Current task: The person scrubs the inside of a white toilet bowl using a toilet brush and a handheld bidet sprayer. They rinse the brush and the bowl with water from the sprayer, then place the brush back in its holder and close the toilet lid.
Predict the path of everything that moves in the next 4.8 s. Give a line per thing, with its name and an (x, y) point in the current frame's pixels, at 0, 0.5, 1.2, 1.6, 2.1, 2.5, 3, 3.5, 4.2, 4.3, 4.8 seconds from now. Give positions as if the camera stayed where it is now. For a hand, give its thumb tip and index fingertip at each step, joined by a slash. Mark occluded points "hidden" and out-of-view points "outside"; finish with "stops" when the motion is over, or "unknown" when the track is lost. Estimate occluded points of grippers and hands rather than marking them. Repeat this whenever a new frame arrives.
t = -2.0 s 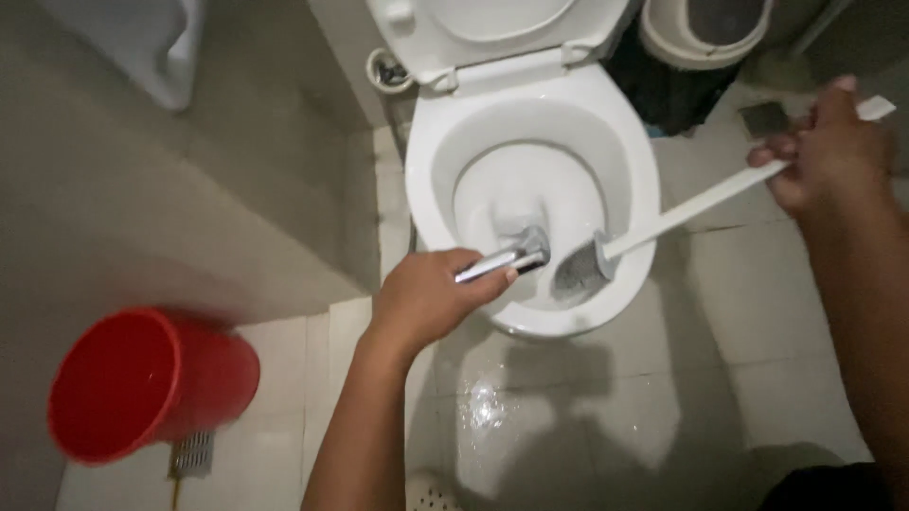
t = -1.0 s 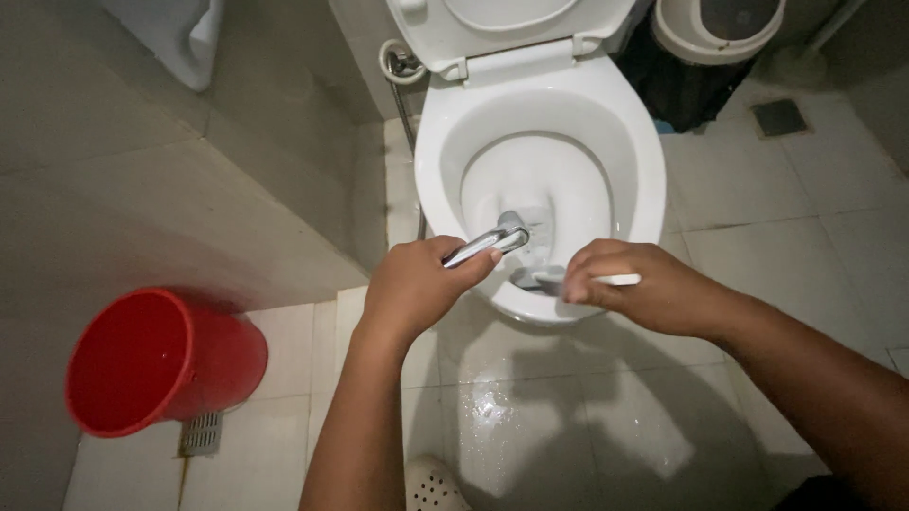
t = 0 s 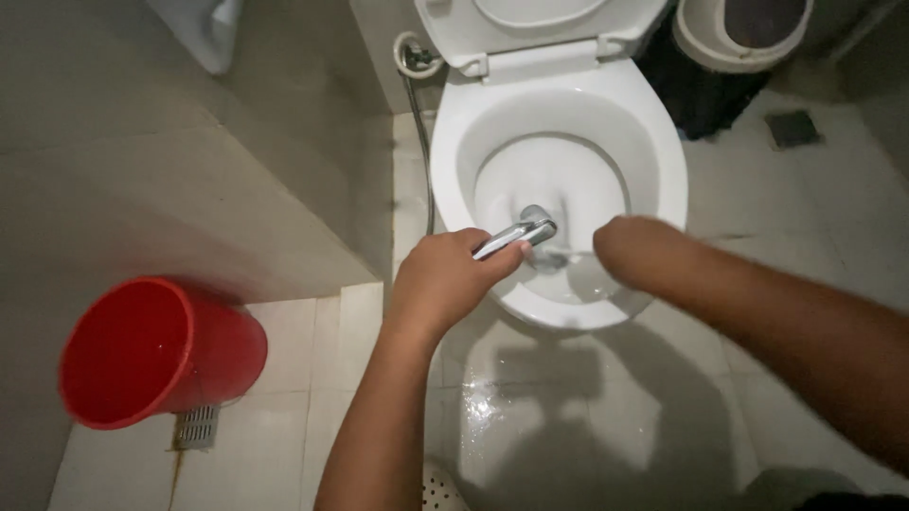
white-handled toilet brush with gray head: (582, 255) (581, 157) (563, 225) (573, 266) (541, 228) (584, 270) (597, 284) (555, 254) (560, 260) (608, 285) (565, 256)
chrome handheld bidet sprayer: (513, 237) (505, 231) (512, 240) (474, 245) (493, 254) (513, 289) (530, 300) (529, 300) (573, 316) (573, 320) (610, 334)
left hand: (528, 250)/(493, 267) (520, 244)/(488, 261) (521, 254)/(489, 273) (485, 256)/(459, 275) (508, 264)/(476, 280) (530, 304)/(491, 323) (547, 315)/(515, 326) (543, 316)/(507, 315) (590, 339)/(553, 342) (589, 346)/(547, 346) (629, 355)/(581, 368)
right hand: (620, 261)/(623, 260) (629, 161)/(609, 156) (593, 225)/(591, 223) (624, 280)/(604, 267) (586, 258)/(564, 239) (644, 282)/(617, 265) (659, 307)/(621, 288) (604, 291)/(584, 266) (612, 277)/(590, 263) (657, 296)/(621, 277) (619, 274)/(591, 256)

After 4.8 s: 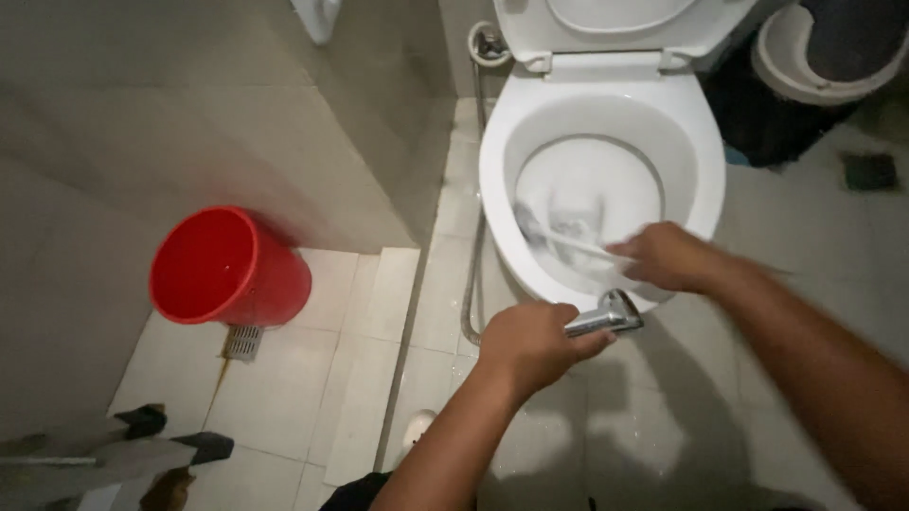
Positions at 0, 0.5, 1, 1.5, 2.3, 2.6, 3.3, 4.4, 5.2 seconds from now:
white-handled toilet brush with gray head: (582, 247) (565, 232) (579, 238) (675, 232) (650, 224) (641, 204) (631, 204) (633, 204) (600, 181)
chrome handheld bidet sprayer: (598, 318) (606, 319) (617, 327) (645, 319) (629, 281) (639, 292) (630, 297) (515, 247) (546, 226)
left hand: (609, 338)/(566, 345) (616, 339)/(576, 345) (630, 347)/(584, 353) (656, 347)/(612, 334) (639, 301)/(603, 285) (643, 311)/(606, 304) (627, 316)/(600, 310) (521, 257)/(498, 272) (549, 244)/(521, 225)
right hand: (629, 273)/(607, 252) (618, 262)/(593, 241) (624, 278)/(607, 256) (725, 242)/(720, 232) (678, 278)/(690, 266) (671, 280)/(681, 248) (662, 236)/(666, 232) (660, 244)/(662, 233) (619, 249)/(619, 235)

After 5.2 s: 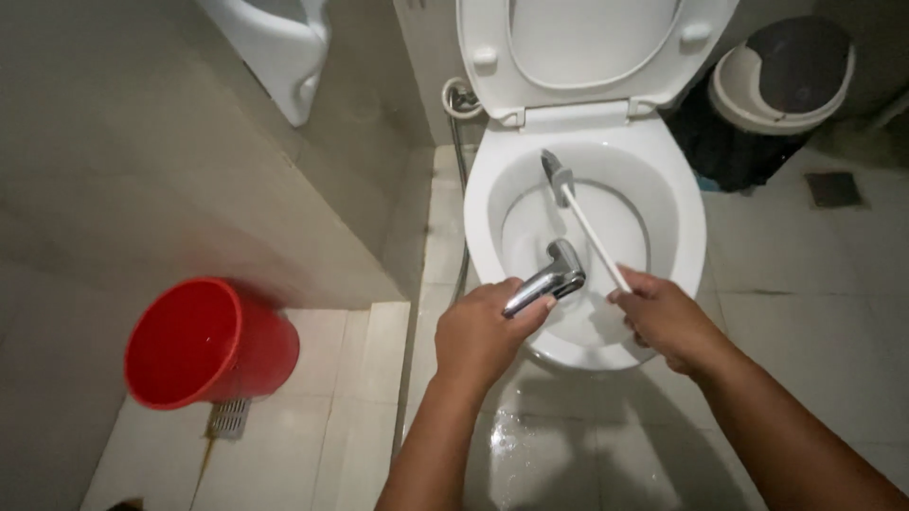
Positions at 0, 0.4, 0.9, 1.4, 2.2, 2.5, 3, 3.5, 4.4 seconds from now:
white-handled toilet brush with gray head: (588, 231) (548, 213) (539, 226) (540, 243) (547, 295) (561, 302) (534, 377) (537, 357) (537, 352)
chrome handheld bidet sprayer: (544, 284) (555, 279) (529, 292) (515, 322) (506, 416) (472, 398) (468, 380) (509, 392) (499, 387)
left hand: (550, 304)/(519, 284) (562, 302)/(529, 276) (536, 308)/(517, 307) (528, 343)/(501, 341) (519, 449)/(491, 416) (481, 422)/(461, 415) (476, 389)/(467, 397) (509, 406)/(501, 394) (496, 403)/(494, 396)
right hand: (615, 298)/(612, 282) (576, 273)/(584, 268) (588, 294)/(577, 258) (596, 317)/(579, 286) (587, 362)/(582, 331) (589, 396)/(591, 355) (559, 447)/(562, 416) (555, 406)/(561, 390) (553, 403)/(560, 389)

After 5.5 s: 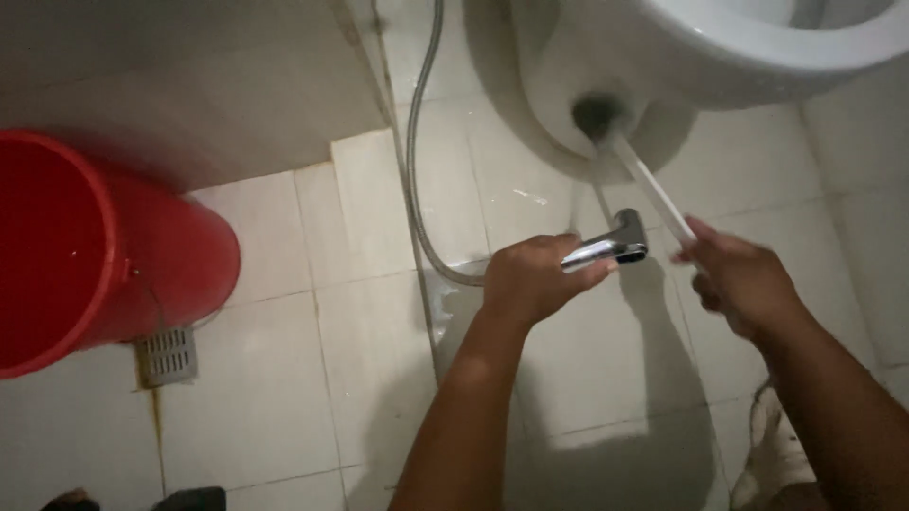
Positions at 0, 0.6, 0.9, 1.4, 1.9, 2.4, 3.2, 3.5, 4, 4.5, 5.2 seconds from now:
white-handled toilet brush with gray head: (643, 182) (627, 183) (605, 125) (580, 116) (599, 141) (639, 183) (584, 97) (678, 191) (627, 133) (616, 135) (720, 217)
chrome handheld bidet sprayer: (604, 248) (605, 236) (591, 221) (587, 212) (595, 208) (580, 197) (597, 196) (597, 190) (612, 202) (617, 221) (633, 289)
left hand: (610, 269)/(578, 253) (614, 260)/(579, 246) (595, 252)/(563, 230) (599, 242)/(563, 220) (600, 246)/(554, 206) (585, 230)/(547, 186) (596, 233)/(569, 186) (596, 227)/(571, 212) (611, 241)/(582, 198) (620, 256)/(589, 215) (632, 325)/(603, 277)
right hand: (694, 238)/(684, 220) (665, 281)/(660, 252) (635, 183)/(634, 161) (610, 189)/(605, 182) (643, 220)/(635, 198) (650, 299)/(663, 248) (611, 218)/(615, 216) (689, 302)/(706, 257) (664, 245)/(659, 216) (665, 234)/(659, 243) (789, 290)/(778, 248)

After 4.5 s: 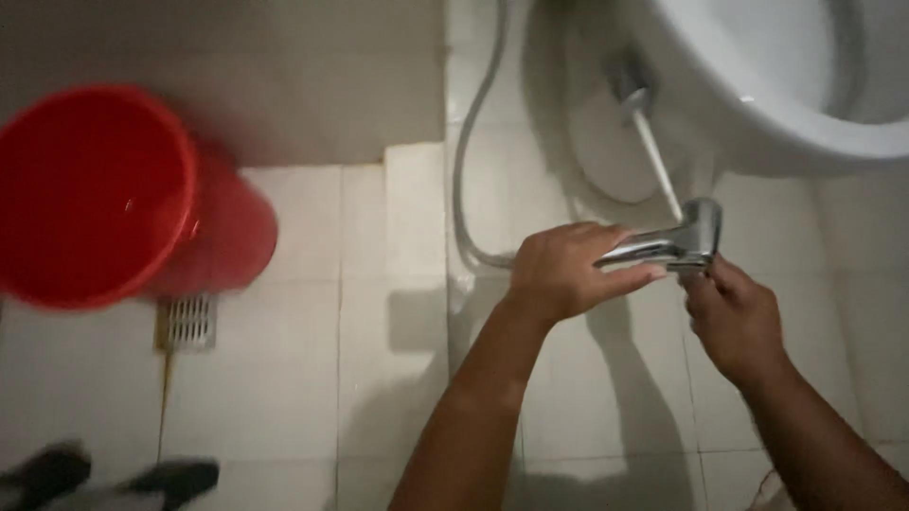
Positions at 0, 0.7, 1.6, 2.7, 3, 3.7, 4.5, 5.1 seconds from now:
white-handled toilet brush with gray head: (660, 170) (742, 264) (803, 325) (717, 234) (674, 224) (773, 259) (906, 278) (864, 234)
chrome handheld bidet sprayer: (658, 247) (660, 314) (731, 390) (856, 292) (837, 299) (875, 341) outside (879, 338)
left hand: (659, 278)/(627, 239) (655, 347)/(632, 299) (745, 426)/(704, 371) (883, 317)/(813, 291) (854, 326)/(795, 299) (890, 374)/(835, 344) outside/(850, 360) (903, 372)/(813, 332)
right hand: (693, 270)/(683, 279) (798, 342)/(792, 303) (837, 361)/(796, 339) (714, 315)/(702, 289) (666, 294)/(651, 284) (782, 301)/(753, 288) outside/(886, 301) (867, 289)/(869, 267)

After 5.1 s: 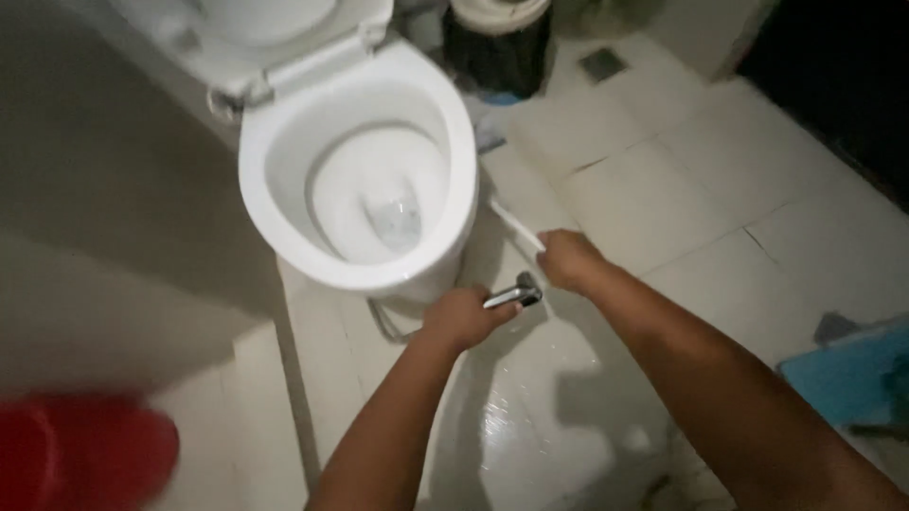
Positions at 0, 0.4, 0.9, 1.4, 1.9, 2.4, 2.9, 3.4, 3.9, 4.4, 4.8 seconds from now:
white-handled toilet brush with gray head: (516, 226) (536, 200) (518, 180) (528, 203) (494, 217) (500, 248) (487, 236) (488, 204) (504, 201) (503, 205) (475, 219)
chrome handheld bidet sprayer: (511, 295) (544, 272) (557, 239) (531, 230) (527, 229) (529, 222) (548, 221) (533, 215) (548, 207) (547, 213) (525, 239)
left hand: (521, 311)/(490, 312) (561, 287)/(522, 290) (575, 252)/(542, 257) (548, 231)/(510, 243) (540, 233)/(507, 240) (543, 230)/(516, 240) (563, 230)/(531, 234) (544, 222)/(517, 229) (563, 210)/(531, 217) (561, 215)/(539, 238) (539, 245)/(509, 256)
right hand: (541, 256)/(542, 240) (558, 217)/(557, 220) (553, 210)/(533, 192) (572, 235)/(554, 217) (529, 260)/(518, 253) (550, 297)/(530, 271) (515, 272)/(506, 252) (524, 221)/(508, 217) (545, 219)/(519, 209) (525, 204)/(527, 224) (500, 237)/(506, 245)

